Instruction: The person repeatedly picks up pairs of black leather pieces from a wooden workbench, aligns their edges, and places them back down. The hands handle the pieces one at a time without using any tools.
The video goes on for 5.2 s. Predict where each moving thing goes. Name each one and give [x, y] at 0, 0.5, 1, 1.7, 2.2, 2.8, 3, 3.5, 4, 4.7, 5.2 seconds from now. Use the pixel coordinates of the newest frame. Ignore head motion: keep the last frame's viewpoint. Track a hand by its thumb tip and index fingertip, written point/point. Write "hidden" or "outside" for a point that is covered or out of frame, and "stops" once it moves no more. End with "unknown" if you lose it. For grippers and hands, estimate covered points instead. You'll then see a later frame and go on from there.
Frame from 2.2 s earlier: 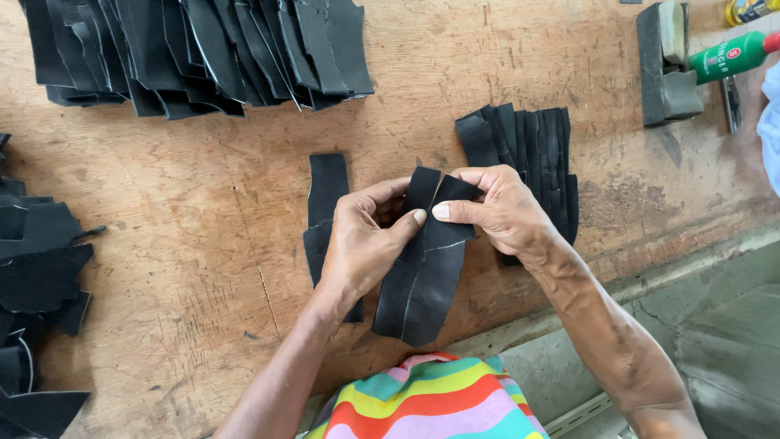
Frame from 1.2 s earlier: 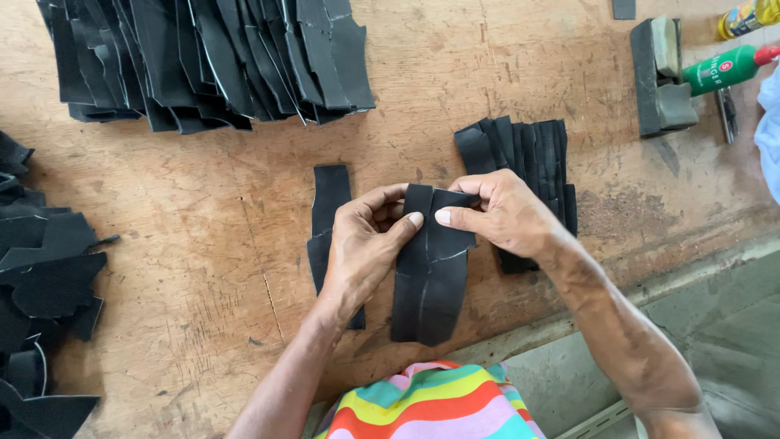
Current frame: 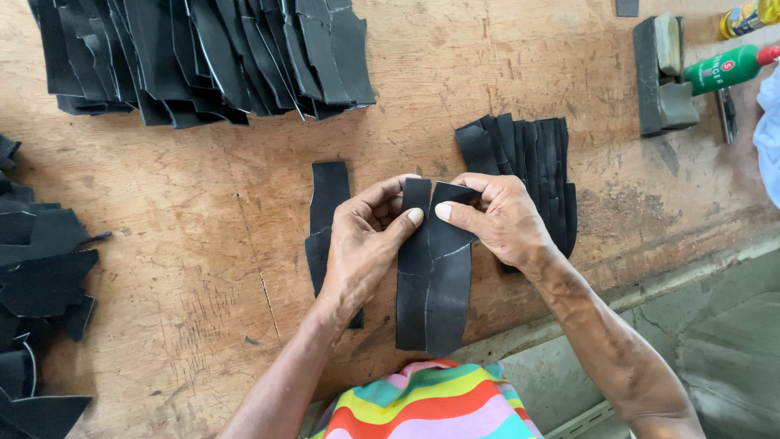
left hand: [420, 213]/[418, 179] [418, 211]/[419, 187] [419, 213]/[418, 178] [418, 208]/[422, 195] [414, 204]/[422, 201] [419, 204]/[423, 205] [418, 202]/[420, 211] [420, 204]/[424, 197] [419, 216]/[423, 212] [416, 205]/[427, 208] [415, 204]/[408, 182]
right hand: [442, 211]/[436, 202] [437, 213]/[438, 208] [435, 213]/[435, 207] [438, 208]/[433, 204] [436, 208]/[432, 202] [437, 202]/[432, 203] [434, 195]/[431, 201] [437, 201]/[440, 206] [434, 213]/[437, 210] [439, 202]/[441, 212] [438, 203]/[430, 200]

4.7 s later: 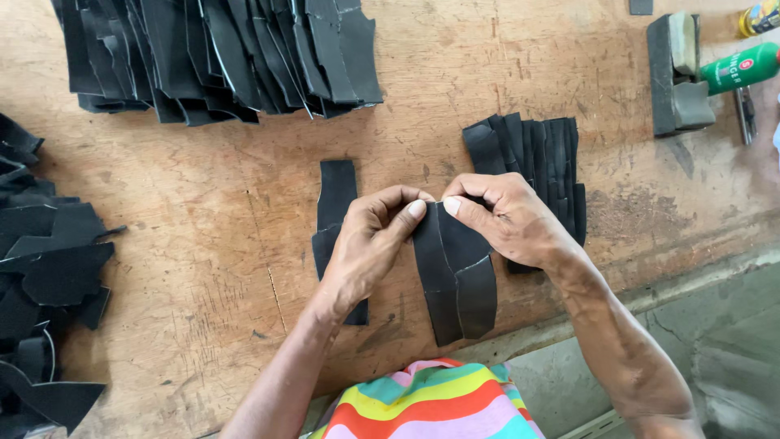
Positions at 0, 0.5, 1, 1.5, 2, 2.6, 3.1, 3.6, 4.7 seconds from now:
wide joined black leather piece: [453, 268] [450, 261] [432, 221] [432, 214] [420, 232] [422, 201] [352, 14] [356, 36] [356, 36]
black leather strip with angled seam: [333, 229] [333, 229] [333, 229] [333, 229] [333, 229] [333, 229] [333, 229] [359, 255] [407, 211]
narrow black leather strip: [485, 151] [485, 151] [485, 151] [485, 151] [485, 151] [485, 151] [485, 151] [485, 151] [477, 244]
left hand: [422, 204]/[434, 207] [422, 203]/[415, 181] [416, 198]/[429, 195] [428, 210]/[427, 186] [386, 171]/[396, 177] [343, 164]/[364, 156] [295, 158]/[282, 143] [367, 209]/[353, 199] [410, 207]/[415, 185]
right hand: [446, 201]/[448, 212] [445, 202]/[438, 200] [467, 206]/[455, 183] [456, 208]/[449, 195] [444, 240]/[433, 216] [446, 216]/[450, 182] [364, 34]/[371, 3] [518, 112]/[510, 94] [483, 256]/[479, 249]

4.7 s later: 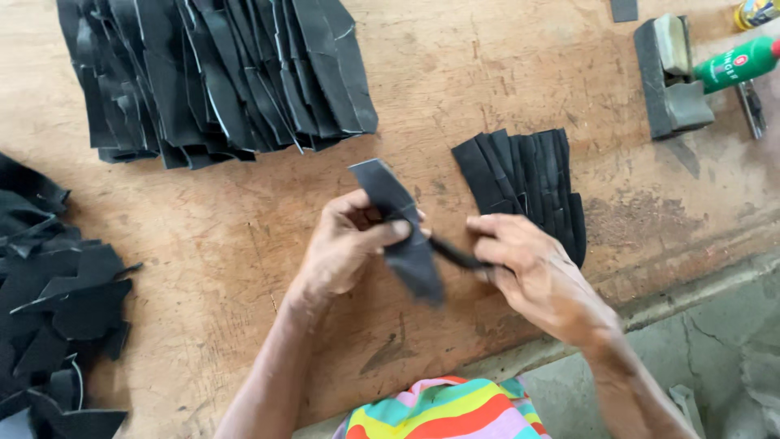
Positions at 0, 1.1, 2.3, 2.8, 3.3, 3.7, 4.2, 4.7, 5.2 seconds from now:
black leather strip with angled seam: [400, 232] [403, 234] [411, 233] stops
narrow black leather strip: [469, 260] [467, 220] [458, 240] [450, 239] [446, 237] stops
left hand: [407, 226]/[411, 204] [412, 241]/[408, 191] [417, 238]/[417, 214] [422, 241]/[420, 215] [424, 237]/[420, 211] [424, 237]/[419, 210] [422, 237]/[417, 214] [421, 239]/[418, 215] [423, 244]/[417, 213]
right hand: [485, 270]/[479, 263] [467, 228]/[463, 213] [457, 236]/[456, 226] [449, 234]/[446, 217] [450, 230]/[451, 217] [449, 230]/[450, 217] [445, 230]/[449, 220] [442, 236]/[437, 219] [444, 244]/[435, 225]

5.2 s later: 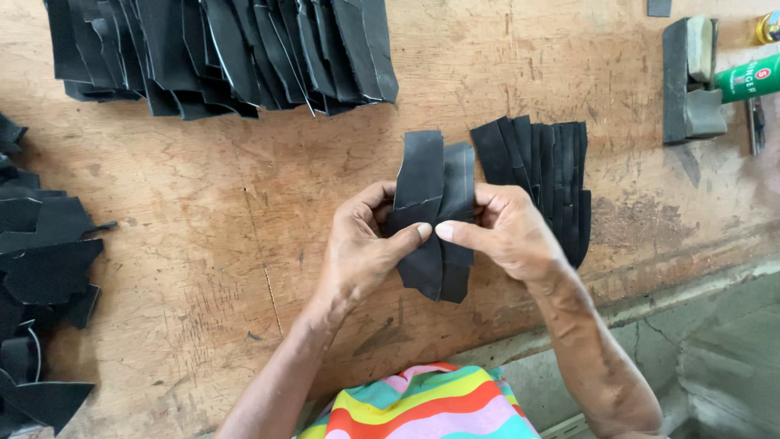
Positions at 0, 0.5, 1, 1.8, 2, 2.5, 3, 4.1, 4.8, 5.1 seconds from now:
left hand: [427, 228]/[423, 195] [425, 225]/[421, 199] [419, 218]/[410, 191] [419, 215]/[411, 191] [418, 216]/[409, 194] [411, 210]/[415, 186] [418, 217]/[409, 193] [421, 226]/[419, 193] [422, 224]/[419, 193] [420, 217]/[414, 193]
right hand: [445, 230]/[437, 209] [451, 223]/[442, 206] [440, 219]/[432, 192] [436, 215]/[432, 193] [436, 215]/[432, 193] [437, 218]/[434, 200] [436, 218]/[430, 204] [445, 223]/[444, 212] [441, 223]/[436, 210] [439, 212]/[431, 193]

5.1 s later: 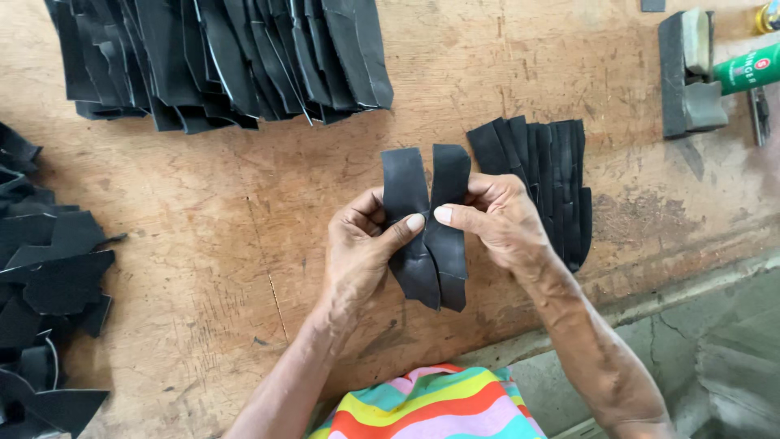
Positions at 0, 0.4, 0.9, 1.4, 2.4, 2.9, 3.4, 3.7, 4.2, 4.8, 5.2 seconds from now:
black leather strip with angled seam: [408, 224] [407, 221] [408, 232] [411, 240] [415, 264] [414, 263] [415, 268] stops
narrow black leather strip: [447, 227] [447, 223] [447, 237] [448, 245] [453, 265] stops
right hand: [440, 214]/[431, 195] [438, 211]/[432, 194] [437, 217]/[432, 199] [446, 218]/[436, 201] [451, 226]/[442, 213] [451, 225]/[442, 209] [449, 228]/[441, 215] [447, 223]/[446, 215] [449, 214]/[444, 204] [447, 212]/[444, 198] [447, 218]/[443, 206]

